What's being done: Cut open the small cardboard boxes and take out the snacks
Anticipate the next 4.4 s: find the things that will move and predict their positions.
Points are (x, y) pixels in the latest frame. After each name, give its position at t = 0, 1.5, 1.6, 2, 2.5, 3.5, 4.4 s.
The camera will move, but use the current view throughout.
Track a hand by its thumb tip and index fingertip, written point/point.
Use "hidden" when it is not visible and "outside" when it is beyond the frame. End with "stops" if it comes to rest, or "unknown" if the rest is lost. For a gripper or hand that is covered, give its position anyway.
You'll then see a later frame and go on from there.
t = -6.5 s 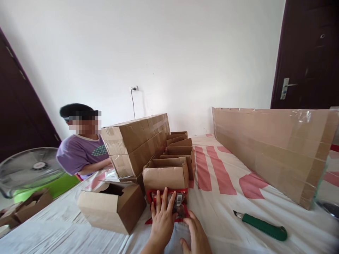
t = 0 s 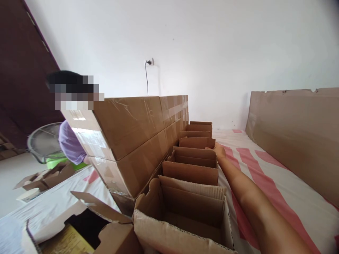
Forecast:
red snack packet: hidden hidden outside (186, 249) (186, 236) (185, 213) (184, 215)
open empty cardboard box with pale flap: (183, 219) (183, 219) (183, 216) (184, 198) (186, 190) (188, 176) (185, 178)

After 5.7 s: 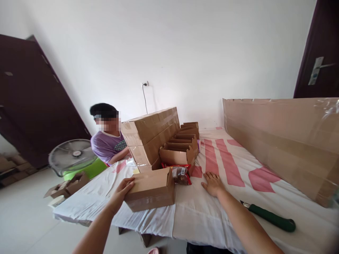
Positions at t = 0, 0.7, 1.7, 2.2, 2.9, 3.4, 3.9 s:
small cardboard box with taped seam: (150, 189) (195, 203) (199, 204) (199, 208) (199, 205) (199, 204) (197, 207)
green utility knife: (269, 217) hidden (234, 178) (182, 188) (247, 191) (259, 216) hidden
left hand: (135, 180)/(135, 180) (171, 192)/(173, 187) (173, 193)/(175, 185) (173, 195)/(175, 186) (172, 195)/(174, 183) stops
right hand: (202, 182)/(204, 174) (230, 210)/(224, 197) (240, 186)/(229, 177) (195, 189)/(183, 186) (255, 196)/(241, 187) (259, 212)/(250, 204) (193, 193)/(190, 195)

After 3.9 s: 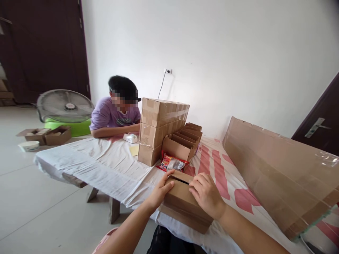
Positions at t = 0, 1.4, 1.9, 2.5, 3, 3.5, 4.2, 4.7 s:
small cardboard box with taped seam: (186, 201) (186, 201) (187, 202) (188, 197) (188, 196) (190, 196) (194, 202) (199, 204)
left hand: (173, 181)/(174, 171) (174, 181)/(174, 168) (174, 180)/(174, 169) (174, 180)/(173, 169) (173, 180)/(171, 169) (173, 190)/(174, 184) (175, 210)/(176, 211) (176, 210)/(175, 211)
right hand: (193, 187)/(191, 188) (194, 179)/(190, 185) (198, 177)/(196, 180) (234, 201)/(232, 203) outside (242, 244)/(241, 243) (212, 221)/(202, 217) (206, 211)/(196, 199)

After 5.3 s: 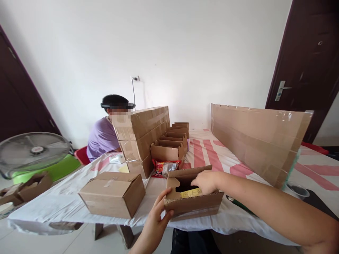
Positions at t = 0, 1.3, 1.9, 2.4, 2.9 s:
small cardboard box with taped seam: (193, 194) (181, 196) (177, 198) (178, 191) (178, 191)
yellow snack box: (191, 193) (180, 173) (179, 167) (178, 151) (173, 140)
left hand: (172, 208)/(175, 200) (159, 192)/(158, 185) (157, 193)/(149, 180) (152, 162)/(150, 157) (166, 142)/(166, 142)
right hand: (201, 195)/(193, 190) (187, 177)/(187, 165) (191, 162)/(192, 156) (191, 139)/(191, 138) (181, 142)/(184, 141)

